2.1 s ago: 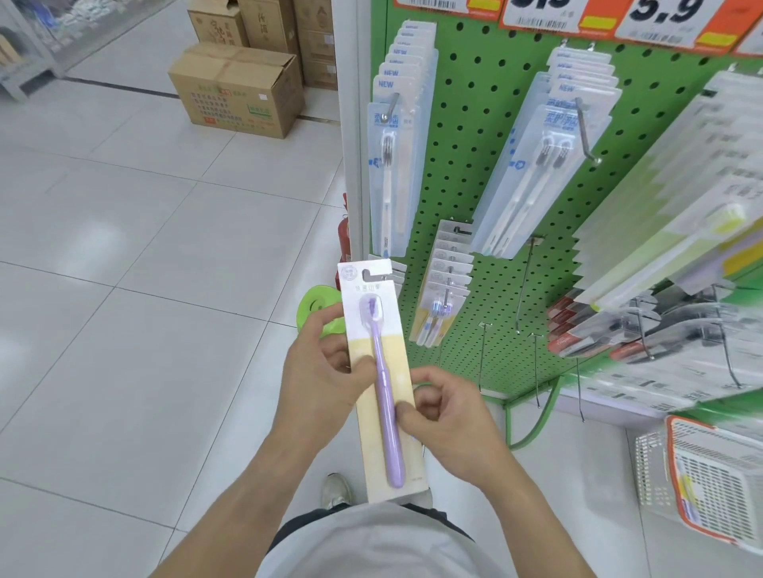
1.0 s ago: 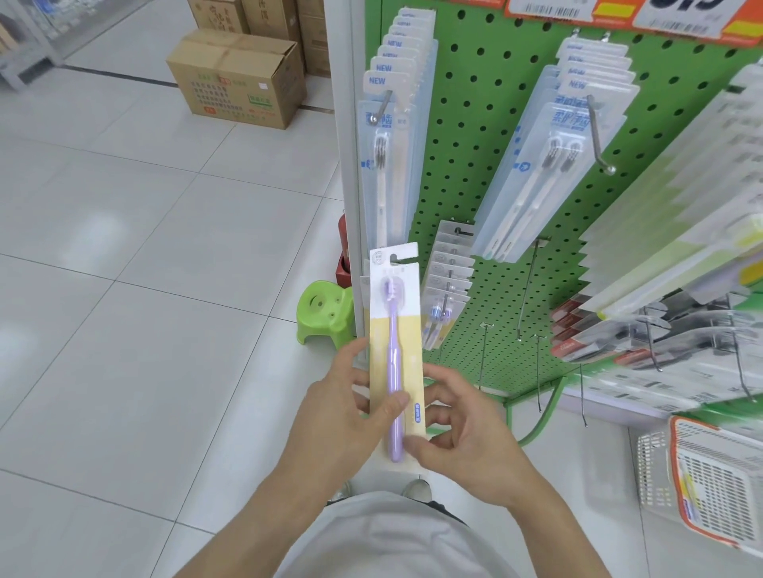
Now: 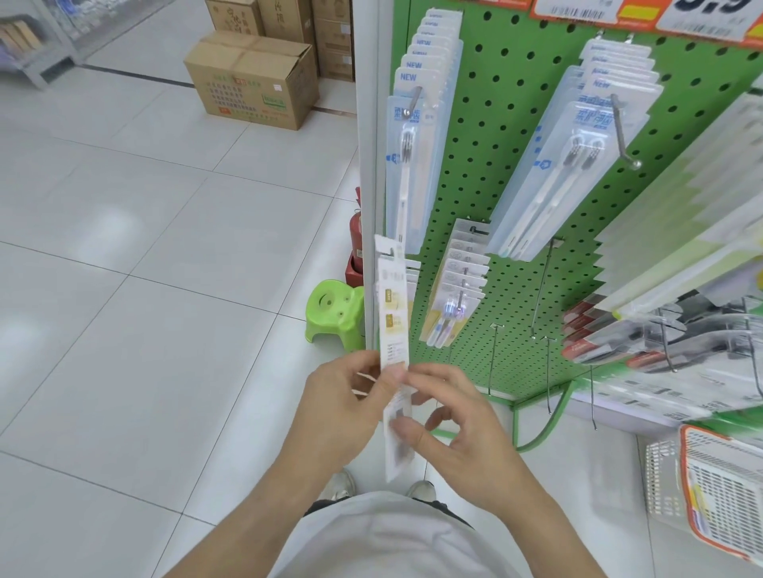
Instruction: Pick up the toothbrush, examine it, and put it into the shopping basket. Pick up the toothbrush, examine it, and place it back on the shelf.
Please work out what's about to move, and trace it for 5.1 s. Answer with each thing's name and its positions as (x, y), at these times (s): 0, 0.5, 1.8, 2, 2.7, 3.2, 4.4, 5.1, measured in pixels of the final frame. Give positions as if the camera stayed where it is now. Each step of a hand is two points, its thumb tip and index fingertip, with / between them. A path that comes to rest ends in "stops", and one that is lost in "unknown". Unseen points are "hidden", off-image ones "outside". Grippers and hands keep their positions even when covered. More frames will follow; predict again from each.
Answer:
single purple toothbrush pack: (395, 358) (421, 402) (404, 420) (403, 420) (372, 402) (409, 427) outside (750, 509)
left hand: (398, 360)/(407, 364) (409, 407)/(423, 409) (393, 357)/(397, 323) (393, 362)/(394, 326) (354, 378)/(337, 347) (416, 407)/(405, 399) outside outside
right hand: (395, 418)/(394, 373) (421, 368)/(446, 325) (406, 393)/(401, 347) (401, 412)/(399, 350) (364, 481)/(368, 393) (449, 527)/(437, 459) outside outside

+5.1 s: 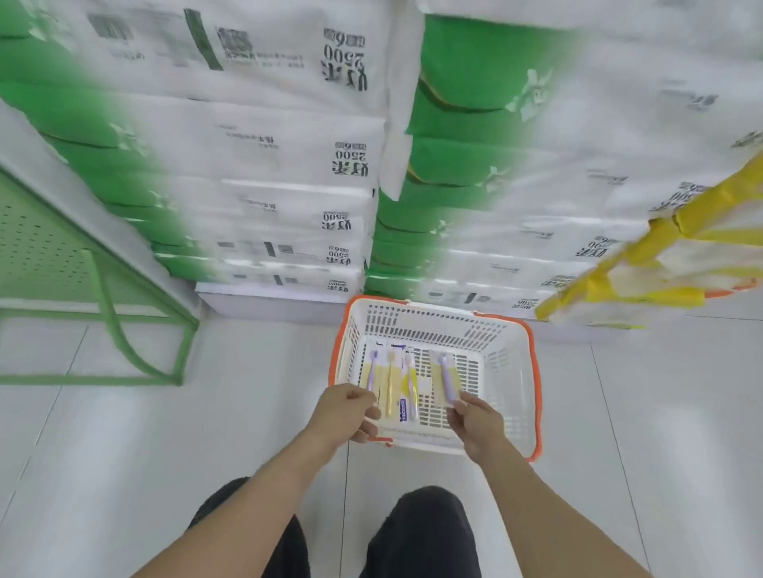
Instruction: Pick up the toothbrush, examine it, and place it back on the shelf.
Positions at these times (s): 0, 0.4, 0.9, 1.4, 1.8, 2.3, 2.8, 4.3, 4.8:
single purple toothbrush pack: (447, 381) (433, 387) (439, 385) stops
left hand: (369, 399)/(372, 402) (381, 406)/(386, 409) (284, 482)/(301, 479) outside outside outside unknown
right hand: (451, 411)/(455, 400) (441, 428)/(444, 423) (426, 487)/(413, 471) outside outside outside unknown

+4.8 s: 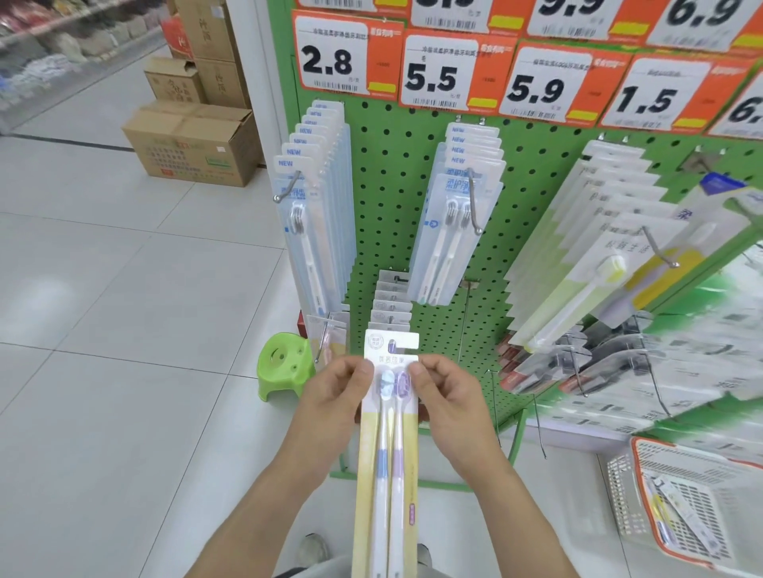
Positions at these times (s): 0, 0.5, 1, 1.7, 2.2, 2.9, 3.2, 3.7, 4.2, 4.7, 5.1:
twin toothbrush pack, yellow and white card: (389, 459) (396, 457) (394, 468) (392, 472) (388, 465) (372, 443) (368, 449) (353, 438) (370, 397) (387, 382) (383, 394)
left hand: (373, 359)/(379, 366) (408, 331)/(400, 364) (391, 341)/(394, 374) (372, 415)/(400, 372) (370, 430)/(390, 372) (365, 418)/(358, 375) (362, 400)/(352, 373) (347, 396)/(332, 356) (376, 439)/(366, 381) (392, 467)/(369, 390) (390, 454)/(383, 418)
right hand: (412, 366)/(401, 372) (421, 367)/(411, 354) (410, 347)/(409, 364) (418, 377)/(419, 335) (408, 407)/(425, 343) (390, 447)/(378, 412) (388, 455)/(376, 412) (381, 467)/(369, 425) (394, 481)/(389, 394) (404, 473)/(409, 384) (391, 483)/(392, 430)

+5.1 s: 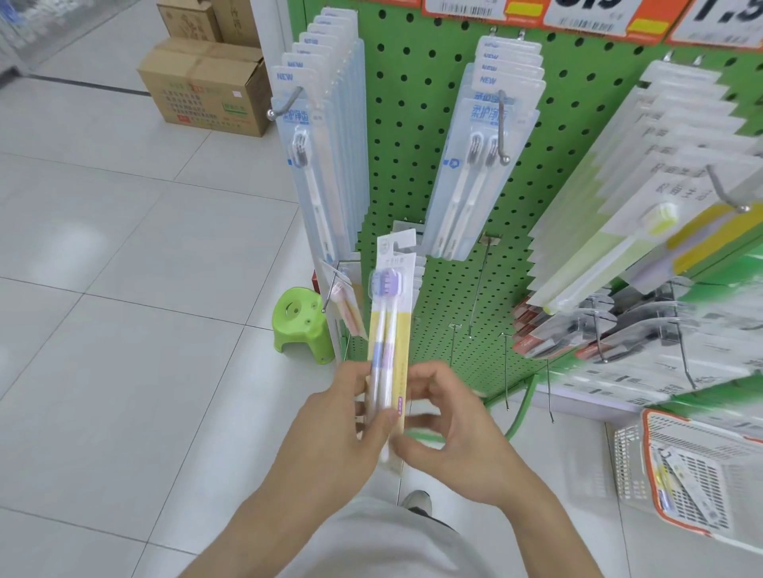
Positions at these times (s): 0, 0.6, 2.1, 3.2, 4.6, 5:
twin toothbrush pack, yellow and white card: (390, 348) (387, 403) (404, 409) (403, 356) (394, 384) (390, 381)
left hand: (392, 406)/(387, 371) (366, 387)/(380, 367) (385, 396)/(400, 382) (384, 354)/(390, 336) (398, 356)/(398, 331) (399, 334)/(388, 282)
right hand: (392, 434)/(395, 382) (385, 408)/(408, 356) (411, 372)/(455, 294) (410, 464)/(400, 374) (410, 382)/(415, 364) (407, 372)/(398, 362)

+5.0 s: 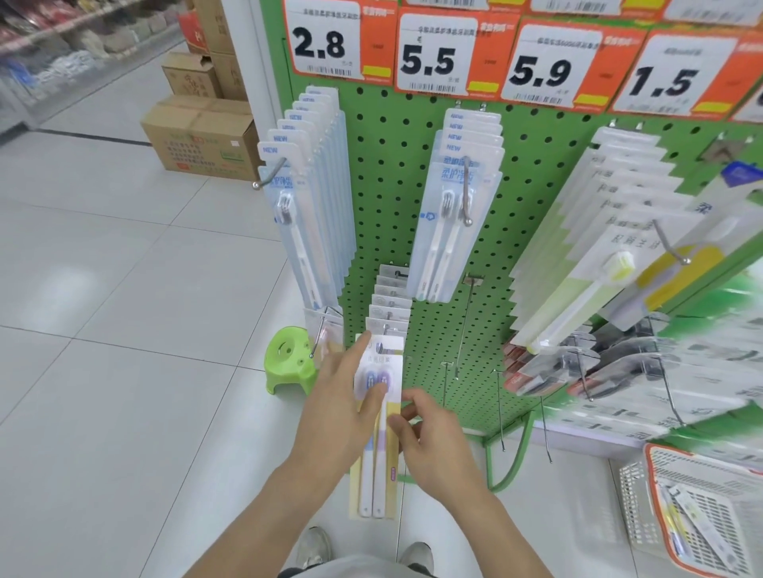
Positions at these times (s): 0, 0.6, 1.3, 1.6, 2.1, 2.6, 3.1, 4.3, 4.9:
twin toothbrush pack, yellow and white card: (378, 427) (375, 430) (374, 391) (378, 370) (384, 362) (379, 368) (376, 357) (369, 447) (376, 461)
left hand: (385, 378)/(373, 327) (382, 384)/(374, 339) (370, 372)/(373, 332) (368, 365)/(376, 330) (348, 348)/(366, 303) (354, 325)/(370, 316) (348, 325)/(360, 323) (338, 341)/(346, 333) (355, 401)/(372, 382)
right hand: (395, 416)/(386, 407) (396, 417)/(394, 427) (414, 326)/(401, 326) (416, 332)/(407, 331) (415, 328)/(401, 330) (412, 324)/(400, 328) (398, 331)/(390, 328) (378, 350)/(368, 365) (403, 402)/(385, 384)

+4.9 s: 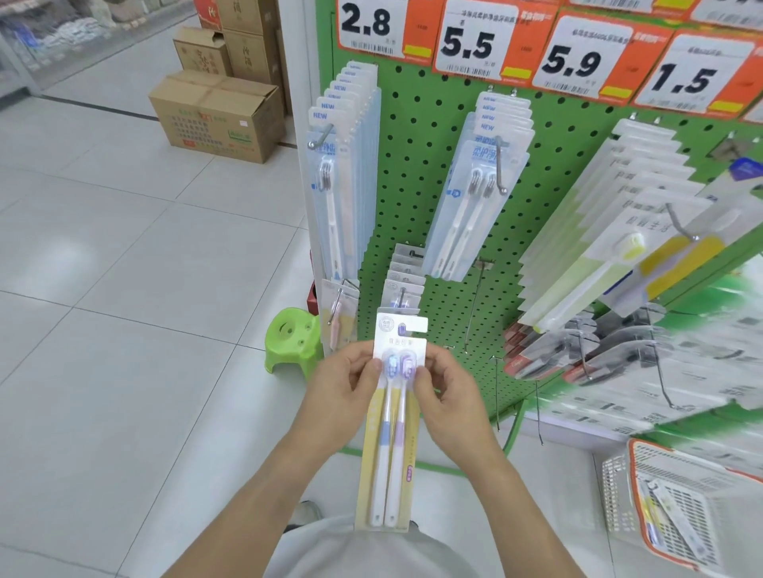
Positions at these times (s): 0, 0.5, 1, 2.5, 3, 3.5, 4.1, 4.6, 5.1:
twin toothbrush pack, yellow and white card: (391, 420) (397, 413) (394, 434) (407, 405) (408, 397) (416, 380) (401, 393) (399, 387) (398, 415)
left hand: (373, 364)/(390, 348) (380, 368)/(394, 330) (382, 396)/(392, 348) (401, 429)/(393, 372) (407, 458)/(399, 356) (407, 464)/(398, 357) (400, 405)/(386, 372) (424, 402)/(400, 339) (386, 396)/(409, 386)
right hand: (417, 368)/(402, 350) (413, 374)/(407, 348) (407, 404)/(403, 371) (414, 400)/(432, 362) (419, 402)/(426, 381) (432, 397)/(428, 384) (418, 408)/(410, 391) (391, 424)/(398, 380) (419, 367)/(438, 343)

